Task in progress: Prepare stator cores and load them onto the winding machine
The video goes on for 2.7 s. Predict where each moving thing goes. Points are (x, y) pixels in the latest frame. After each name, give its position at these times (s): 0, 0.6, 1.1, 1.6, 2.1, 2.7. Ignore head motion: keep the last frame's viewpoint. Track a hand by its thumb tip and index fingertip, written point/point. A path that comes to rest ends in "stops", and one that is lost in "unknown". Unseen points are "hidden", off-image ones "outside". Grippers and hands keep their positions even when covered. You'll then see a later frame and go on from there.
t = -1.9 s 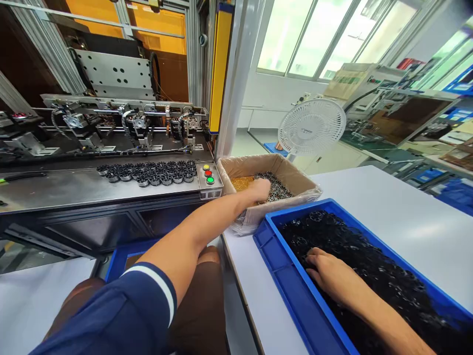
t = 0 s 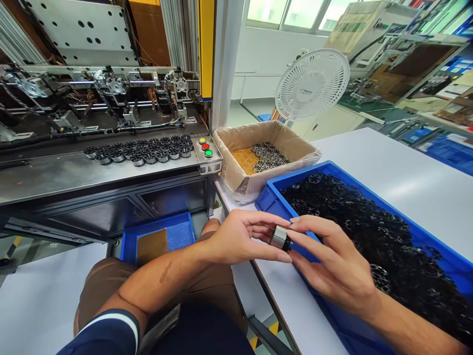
silver stator core: (279, 238) (279, 244) (264, 219) (254, 223) (277, 237) (271, 239)
black plastic insulator cap: (287, 243) (288, 247) (266, 227) (247, 223) (269, 237) (264, 237)
left hand: (295, 269)/(292, 228) (296, 278)/(292, 236) (267, 222)/(270, 212) (267, 241)/(268, 214) (292, 266)/(291, 224) (288, 273)/(286, 230)
right hand: (292, 246)/(289, 236) (290, 253)/(289, 239) (327, 209)/(334, 212) (325, 203)/(330, 211) (290, 247)/(286, 248) (288, 249)/(281, 236)

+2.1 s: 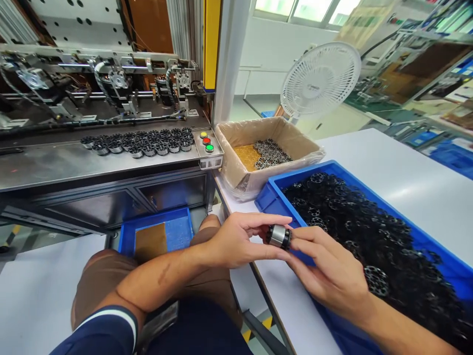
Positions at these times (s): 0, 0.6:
right hand: (290, 246)/(286, 247) (288, 248)/(282, 234)

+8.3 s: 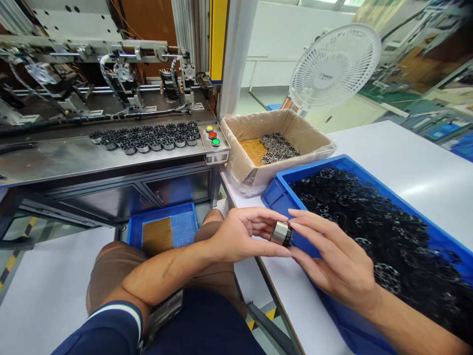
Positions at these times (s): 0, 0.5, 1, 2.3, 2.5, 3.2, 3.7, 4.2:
silver stator core: (279, 233) (281, 234) (280, 235) (263, 222) (281, 231) (277, 237) (273, 234) (278, 231)
black plastic insulator cap: (289, 237) (290, 238) (288, 240) (255, 221) (273, 230) (269, 234) (266, 232) hidden
black plastic insulator cap: hidden hidden hidden hidden (296, 235) (286, 239) (281, 239) (285, 237)
left hand: (290, 264)/(287, 224) (292, 265)/(288, 225) (295, 263)/(294, 226) (274, 259)/(275, 208) (299, 267)/(295, 222) (294, 274)/(290, 227) (291, 262)/(294, 221) (283, 241)/(297, 214)
right hand: (290, 245)/(289, 226) (293, 243)/(290, 230) (284, 251)/(289, 238) unknown

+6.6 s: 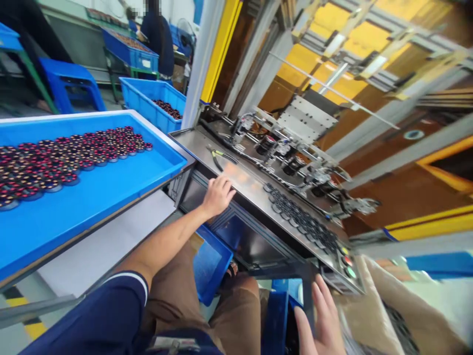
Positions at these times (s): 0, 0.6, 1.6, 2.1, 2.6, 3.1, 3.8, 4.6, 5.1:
green and black cutting pliers: (217, 157) (217, 157) (217, 157) (217, 157) (231, 175) (236, 132) (227, 123) (222, 100) (259, 143)
left hand: (234, 191)/(233, 186) (231, 196)/(233, 185) (233, 200)/(234, 186) (223, 196)/(231, 193) (222, 160)/(227, 158) (229, 167)/(226, 163) (226, 165)/(227, 166) (228, 169)/(225, 165) (231, 166)/(226, 165)
right hand: (298, 310)/(314, 284) (216, 155)/(223, 145) (230, 175)/(232, 166) (231, 177)/(235, 163) (235, 168)/(234, 168) (258, 107)/(245, 116) (235, 103)/(231, 108) (244, 75)/(240, 80) (268, 125)/(265, 130)

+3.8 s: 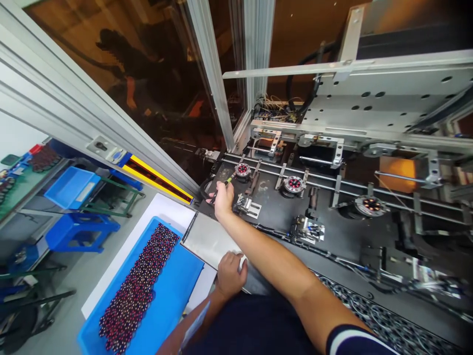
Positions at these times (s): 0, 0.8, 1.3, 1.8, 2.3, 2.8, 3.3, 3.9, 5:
green and black cutting pliers: (228, 180) (201, 205) (277, 204) (275, 202) (278, 202) (360, 245) (366, 235) (373, 240) outside
right hand: (219, 180)/(219, 180) (196, 214)/(198, 210) (272, 207)/(272, 204) (275, 200)/(272, 199) (272, 202)/(267, 202) (360, 265)/(350, 246) (369, 246)/(361, 239) (375, 256)/(363, 244) outside

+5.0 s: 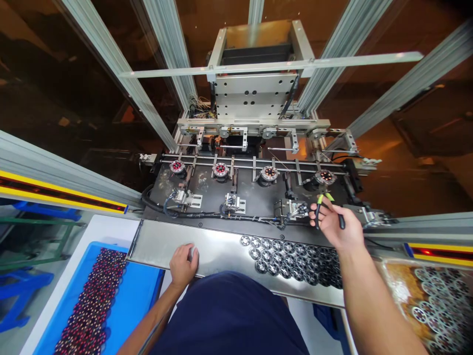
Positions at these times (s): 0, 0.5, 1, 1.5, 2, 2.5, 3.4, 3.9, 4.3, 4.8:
green and black cutting pliers: (325, 200) (330, 209) (206, 250) (208, 247) (202, 244) stops
red wire-wound stator: (177, 166) (177, 166) (177, 166) (177, 166) (177, 166) (179, 170) (178, 168) (174, 168) (182, 188) (184, 234)
red wire-wound stator: (220, 171) (220, 171) (220, 171) (220, 171) (220, 171) (221, 172) (222, 195) (253, 227) (265, 230) (267, 243)
left hand: (195, 249)/(194, 248) (195, 249)/(194, 247) (201, 251)/(205, 259) (205, 256)/(202, 253) (163, 180)/(161, 171) (180, 173)/(179, 164) (180, 166)/(179, 159) (181, 162)/(179, 155) (191, 199)/(177, 194) (194, 245)/(163, 251)
right hand: (332, 207)/(321, 203) (340, 230)/(320, 208) (204, 263)/(206, 250) (223, 258)/(218, 247) (228, 177)/(225, 172) (220, 177)/(218, 171) (222, 196)/(219, 195) (251, 235)/(252, 233) (257, 237)/(278, 231) (256, 251)/(282, 247)

